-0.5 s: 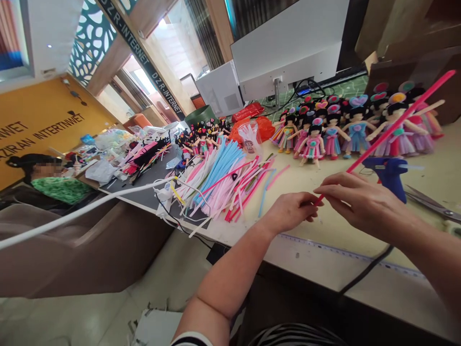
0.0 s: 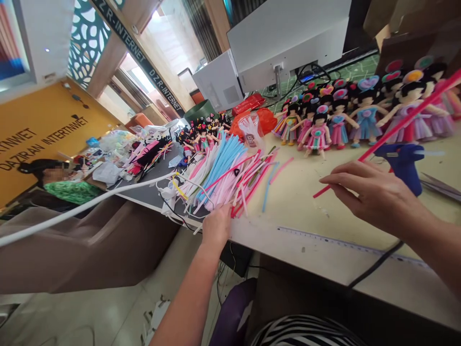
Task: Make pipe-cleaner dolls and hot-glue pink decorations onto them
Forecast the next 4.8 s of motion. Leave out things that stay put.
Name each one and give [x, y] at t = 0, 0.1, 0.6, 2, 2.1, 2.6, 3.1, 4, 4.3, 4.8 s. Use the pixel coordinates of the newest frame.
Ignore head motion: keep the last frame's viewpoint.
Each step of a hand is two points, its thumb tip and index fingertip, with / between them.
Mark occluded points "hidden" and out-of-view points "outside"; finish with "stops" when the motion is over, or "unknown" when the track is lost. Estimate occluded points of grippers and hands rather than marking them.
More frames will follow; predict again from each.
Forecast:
hot-pink pipe cleaner: [393, 133] [391, 127] [400, 121] outside outside [443, 110] [429, 108] [425, 106] [422, 108] outside
left hand: [230, 210]/[234, 209] [226, 215]/[232, 211] [225, 215]/[228, 215] [336, 167]/[337, 182] [339, 175]/[338, 183] [344, 197]/[334, 197] [344, 198]/[324, 196] [343, 202]/[331, 200] [338, 201]/[330, 201] [341, 195]/[326, 196]
right hand: [332, 185]/[319, 186] [330, 186]/[317, 188] [329, 188]/[316, 191] [360, 165]/[336, 164] [357, 167]/[333, 166] [347, 172]/[329, 171] [348, 174]/[330, 181] [343, 177]/[335, 185] [344, 175]/[333, 182] [352, 176]/[344, 186]

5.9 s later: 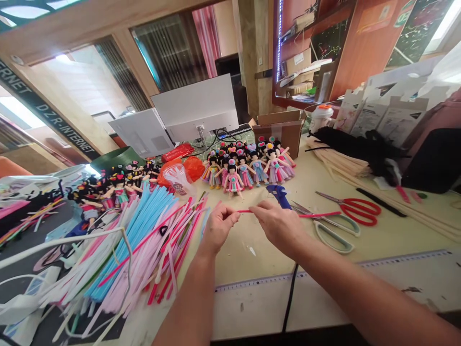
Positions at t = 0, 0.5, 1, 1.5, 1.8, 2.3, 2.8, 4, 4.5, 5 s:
hot-pink pipe cleaner: [300, 216] [306, 232] [301, 236] [299, 239] [298, 239] [308, 228] [304, 225] [301, 232] [303, 223] [303, 223]
left hand: [240, 214]/[236, 220] [245, 214]/[240, 222] [240, 210]/[237, 219] [238, 208]/[236, 216] [241, 208]/[237, 215] [239, 209]/[242, 216] [249, 224]/[245, 227] [244, 209]/[241, 216] [249, 221]/[243, 224] [249, 220]/[246, 224]
right hand: [260, 216]/[254, 218] [252, 215]/[247, 220] [246, 217]/[245, 222] [246, 218]/[243, 222] [244, 219]/[242, 224] [253, 210]/[247, 214] [252, 217]/[247, 223] [248, 217]/[248, 226] [251, 217]/[248, 223] [251, 216]/[249, 220]

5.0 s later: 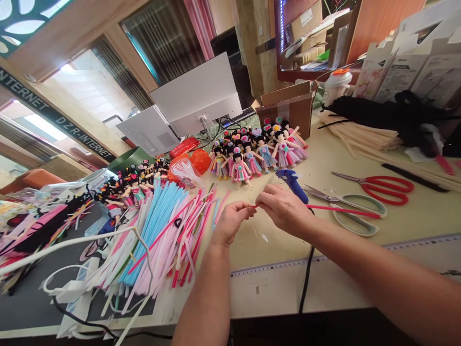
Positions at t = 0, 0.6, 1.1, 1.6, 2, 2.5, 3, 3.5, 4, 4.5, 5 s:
hot-pink pipe cleaner: [317, 208] [312, 217] [310, 220] [316, 212] [316, 211] [313, 218] [314, 213] [314, 205] [315, 221] [315, 211] [311, 204]
left hand: [258, 208]/[256, 212] [252, 199]/[248, 206] [250, 197]/[247, 201] [248, 197]/[252, 203] [256, 206]/[251, 211] [253, 199]/[248, 206] [249, 195]/[252, 205] [257, 209]/[250, 215] [253, 200]/[248, 207] [252, 197]/[251, 207] [257, 209]/[251, 214]

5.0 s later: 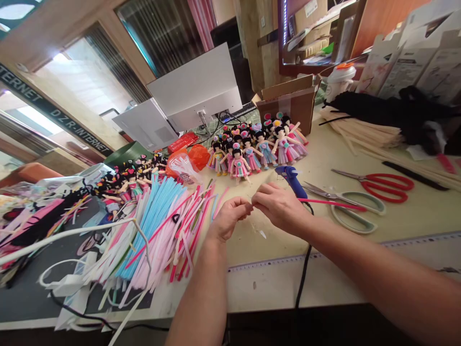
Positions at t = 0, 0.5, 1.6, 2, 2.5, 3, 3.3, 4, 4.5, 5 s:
hot-pink pipe cleaner: [310, 201] [315, 215] [305, 199] [311, 206] [331, 224] [348, 229] [315, 208] [335, 221] [321, 222] [312, 208]
left hand: [255, 205]/[249, 210] [250, 197]/[246, 204] [254, 204]/[248, 210] [254, 203]/[247, 208] [254, 196]/[248, 203] [250, 192]/[250, 204] [254, 204]/[249, 211] [252, 200]/[247, 204] stops

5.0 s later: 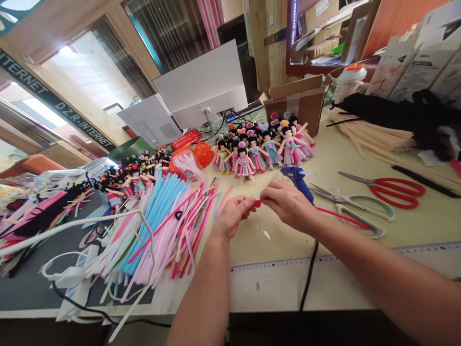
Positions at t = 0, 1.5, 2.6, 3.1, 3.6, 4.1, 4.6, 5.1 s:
hot-pink pipe cleaner: [321, 210] [345, 227] [291, 176] [274, 168] [273, 170] [291, 178] [294, 193] [291, 193]
pale green-handled scissors: [349, 204] [349, 204] [349, 204] [343, 203] [342, 228] [269, 222] [260, 213] [257, 213]
left hand: [258, 197]/[257, 206] [254, 192]/[254, 202] [239, 189]/[234, 190] [230, 184]/[227, 188] [234, 186]/[232, 189] [241, 188]/[241, 192] [247, 191]/[248, 195] [251, 194]/[250, 199]
right hand: [262, 199]/[262, 204] [265, 198]/[263, 203] [336, 187]/[330, 189] [350, 217]/[341, 198] [328, 245]/[321, 229] [261, 231]/[266, 222] [251, 219]/[256, 210] [250, 215]/[262, 219]

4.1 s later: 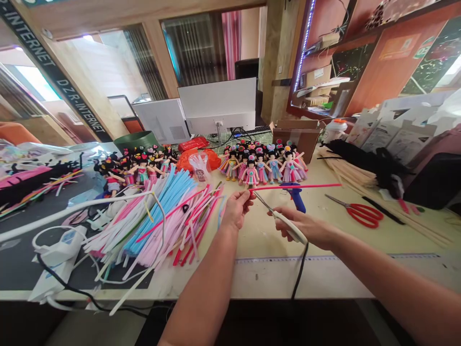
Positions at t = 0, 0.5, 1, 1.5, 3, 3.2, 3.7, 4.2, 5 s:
hot-pink pipe cleaner: [295, 186] [296, 199] [292, 199] [283, 218] hidden hidden [294, 223] [275, 216] [275, 216]
pale green-handled scissors: [278, 215] [269, 209] [267, 208] [289, 223] [339, 213] stops
blue hot glue gun: [295, 195] [295, 195] [295, 195] [295, 195] [295, 195] [295, 195] [295, 195] [295, 195] [284, 186]
small pink pipe-cleaner coil: hidden hidden hidden [253, 198] [270, 206] [271, 206] [261, 200] [255, 196] [248, 193]
left hand: [252, 190]/[249, 194] [257, 193]/[255, 198] [259, 197]/[256, 202] [257, 195]/[253, 200] [271, 208]/[271, 209] [271, 209]/[271, 210] [264, 200]/[262, 202] [258, 195]/[254, 196] [250, 193]/[247, 195]
right hand: [271, 223]/[271, 220] [261, 214]/[262, 211] [259, 211]/[266, 218] [284, 228]/[287, 224] [273, 208]/[276, 214] [275, 209]/[279, 214] [288, 221]/[293, 224] [276, 207]/[286, 216] [279, 194]/[277, 195]

